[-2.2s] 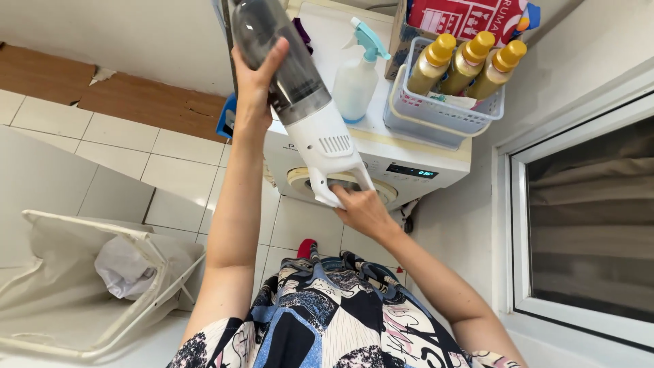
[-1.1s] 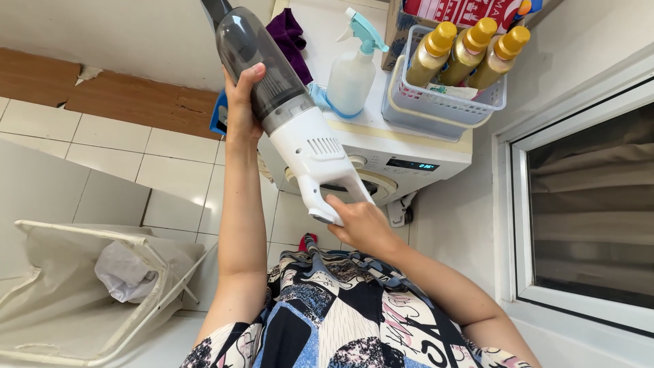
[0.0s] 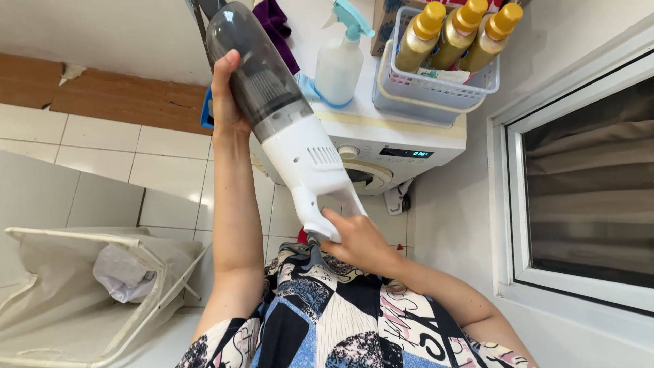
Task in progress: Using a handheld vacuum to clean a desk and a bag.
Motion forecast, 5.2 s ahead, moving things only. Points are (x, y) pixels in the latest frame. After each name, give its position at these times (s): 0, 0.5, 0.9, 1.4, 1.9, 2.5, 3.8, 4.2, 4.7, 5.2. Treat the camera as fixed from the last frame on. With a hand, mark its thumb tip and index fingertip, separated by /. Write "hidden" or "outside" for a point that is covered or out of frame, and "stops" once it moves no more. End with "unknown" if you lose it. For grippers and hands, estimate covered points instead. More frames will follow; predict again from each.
white handheld vacuum body: (310, 162) (308, 171) (301, 162) (293, 148) (285, 144) (301, 154) (332, 150) (321, 169) (318, 157) (317, 161)
smoky transparent vacuum dust canister: (255, 70) (248, 79) (241, 72) (245, 64) (232, 67) (237, 64) (273, 57) (254, 76) (252, 70) (262, 83)
black crevice nozzle: (209, 6) (191, 7) (184, 9) (204, 10) (186, 10) (176, 2) outside outside (191, 1) (209, 14)
left hand: (232, 56)/(260, 48) (223, 71)/(250, 56) (210, 62)/(242, 47) (230, 44)/(236, 34) (215, 45)/(226, 41) (209, 51)/(227, 35) (253, 60)/(245, 33) (248, 94)/(262, 63) (249, 83)/(235, 54) (250, 81)/(246, 60)
right hand: (323, 245)/(322, 218) (327, 249)/(325, 221) (324, 241)/(318, 214) (299, 214)/(295, 186) (294, 210)/(296, 179) (323, 217)/(313, 191) (335, 216)/(342, 191) (347, 221)/(331, 198) (338, 223)/(326, 200) (325, 229)/(322, 205)

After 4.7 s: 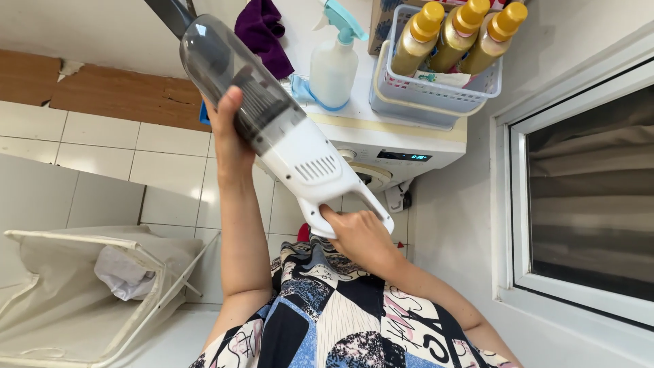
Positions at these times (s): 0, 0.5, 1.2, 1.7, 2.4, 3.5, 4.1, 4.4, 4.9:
white handheld vacuum body: (311, 169) (310, 171) (292, 152) (275, 184) (300, 143) (306, 151) (308, 158) (311, 168) (311, 178)
smoky transparent vacuum dust canister: (239, 82) (252, 91) (237, 70) (148, 53) (209, 52) (217, 59) (231, 64) (235, 70) (251, 77)
black crevice nozzle: (171, 13) (193, 23) (191, 20) hidden hidden hidden hidden hidden hidden
left hand: (234, 97)/(222, 64) (239, 92)/(236, 67) (224, 57)/(215, 38) (101, 27)/(121, 11) (161, 19)/outside (169, 40)/(182, 4) (185, 44)/(211, 13) (197, 59)/(193, 12) (216, 70)/(247, 37)
right hand: (333, 234)/(321, 211) (321, 240)/(317, 216) (305, 226)/(305, 199) (314, 257)/(303, 233) (327, 214)/(321, 192) (328, 218)/(321, 195) (325, 228)/(320, 206) (321, 234)/(320, 210) (310, 244)/(309, 223)

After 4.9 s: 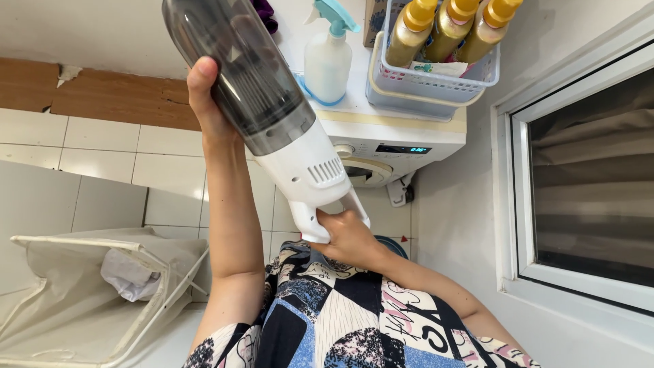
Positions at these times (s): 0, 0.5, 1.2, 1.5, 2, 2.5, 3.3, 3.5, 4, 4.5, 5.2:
white handheld vacuum body: (309, 174) (302, 174) (298, 169) (282, 162) (261, 155) (246, 179) (227, 190) (229, 196) (233, 198) (233, 238) (247, 259)
smoky transparent vacuum dust canister: (243, 72) (244, 78) (246, 79) (226, 82) (210, 70) (252, 103) (219, 112) (223, 120) (226, 122) (245, 166) (248, 188)
black crevice nozzle: hidden outside (188, 0) outside outside outside (184, 4) (198, 9) (202, 16) (194, 39) (229, 25)
left hand: (207, 64)/(239, 30) (219, 75)/(202, 33) (205, 104)/(224, 76) (224, 139)/(259, 120) (212, 125)/(244, 109) (263, 154)/(235, 105) (240, 158)/(201, 120) (247, 165)/(203, 126) (247, 166)/(212, 136) (227, 209)/(239, 170) (227, 214)/(255, 211)
right hand: (309, 241)/(308, 219) (310, 245)/(306, 233) (331, 237)/(337, 225) (310, 230)/(315, 217) (282, 224)/(279, 192) (269, 15)/(259, 8) (207, 14)/(207, 45) (216, 22)/(215, 53) (215, 30)/(219, 62) (203, 66)/(212, 72) (217, 20)/(233, 26)

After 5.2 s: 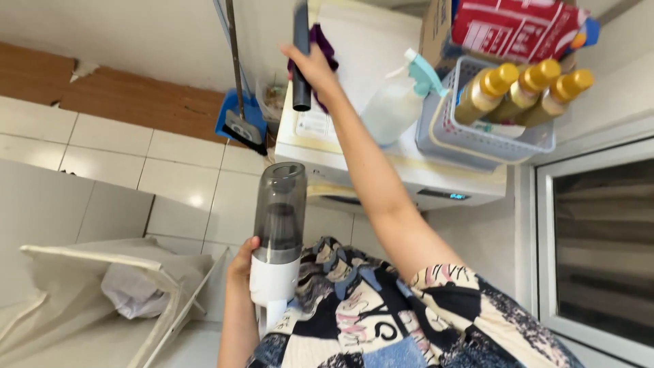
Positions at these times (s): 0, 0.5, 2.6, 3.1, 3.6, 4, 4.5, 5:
white handheld vacuum body: (274, 283) (271, 271) hidden hidden outside outside outside outside
smoky transparent vacuum dust canister: (280, 210) (276, 196) hidden hidden (305, 298) (300, 334) outside outside
black crevice nozzle: (301, 56) (348, 62) (354, 86) (354, 86) (354, 86) hidden hidden hidden
white vacuum wand with floor head: (399, 213) (399, 213) (399, 213) (458, 185) (453, 240) (428, 264) (370, 291) (322, 334)
left hand: (259, 235)/(283, 233) (258, 222)/(272, 214) unknown
right hand: (281, 46)/(291, 52) (340, 79)/(360, 60) (483, 136)/(481, 127) (481, 157)/(483, 157) (482, 269)/(482, 271) (458, 288)/(456, 283) (408, 269)/(403, 263) (357, 303)/(351, 297)

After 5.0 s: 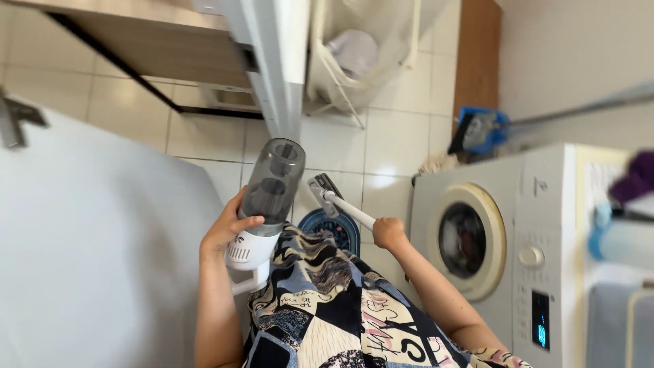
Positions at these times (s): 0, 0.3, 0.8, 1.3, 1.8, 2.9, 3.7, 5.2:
white handheld vacuum body: (251, 251) (184, 221) (125, 182) (31, 38) outside outside outside outside
smoky transparent vacuum dust canister: (272, 186) (181, 149) (109, 107) outside outside outside outside outside
white vacuum wand with floor head: (345, 208) (296, 189) (227, 140) hidden hidden outside outside outside
left hand: (262, 221)/(263, 186) (184, 187)/(186, 158) (125, 146)/(126, 124) outside outside outside outside outside
right hand: (381, 237)/(382, 231) (334, 196)/(335, 194) (245, 138)/(239, 134) (161, 71)/(156, 71) (87, 37)/(89, 43) outside outside outside

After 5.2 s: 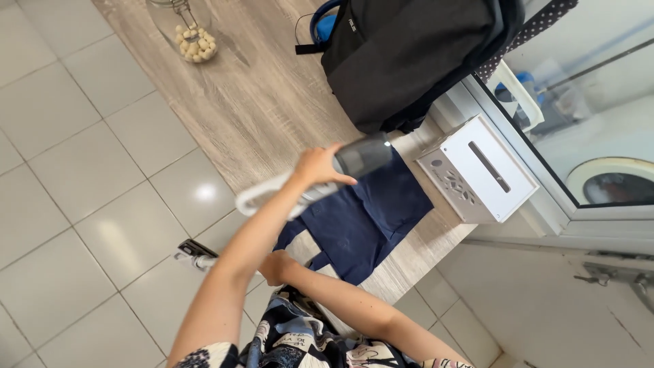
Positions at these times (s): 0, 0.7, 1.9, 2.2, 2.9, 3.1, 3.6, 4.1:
white handheld vacuum body: (301, 190) (331, 202) (324, 190) stops
smoky transparent vacuum dust canister: (362, 156) (380, 165) (368, 161) stops
white vacuum wand with floor head: (202, 261) (219, 254) (213, 258) (214, 262) (216, 258) (220, 263) (254, 277) (230, 281)
left hand: (354, 184)/(340, 144) (377, 191)/(357, 158) (293, 161)/(306, 142) (294, 162)/(306, 144) (286, 162)/(299, 142) (292, 160)/(308, 140) (238, 163)/(236, 159) (159, 207)/(151, 204)
right hand: (273, 277)/(262, 267) (270, 274)/(266, 266) (278, 280)/(277, 275) (278, 289)/(281, 283) (279, 284)/(271, 268) (286, 288)/(290, 286) (286, 291)/(274, 274) (274, 286)/(262, 272)

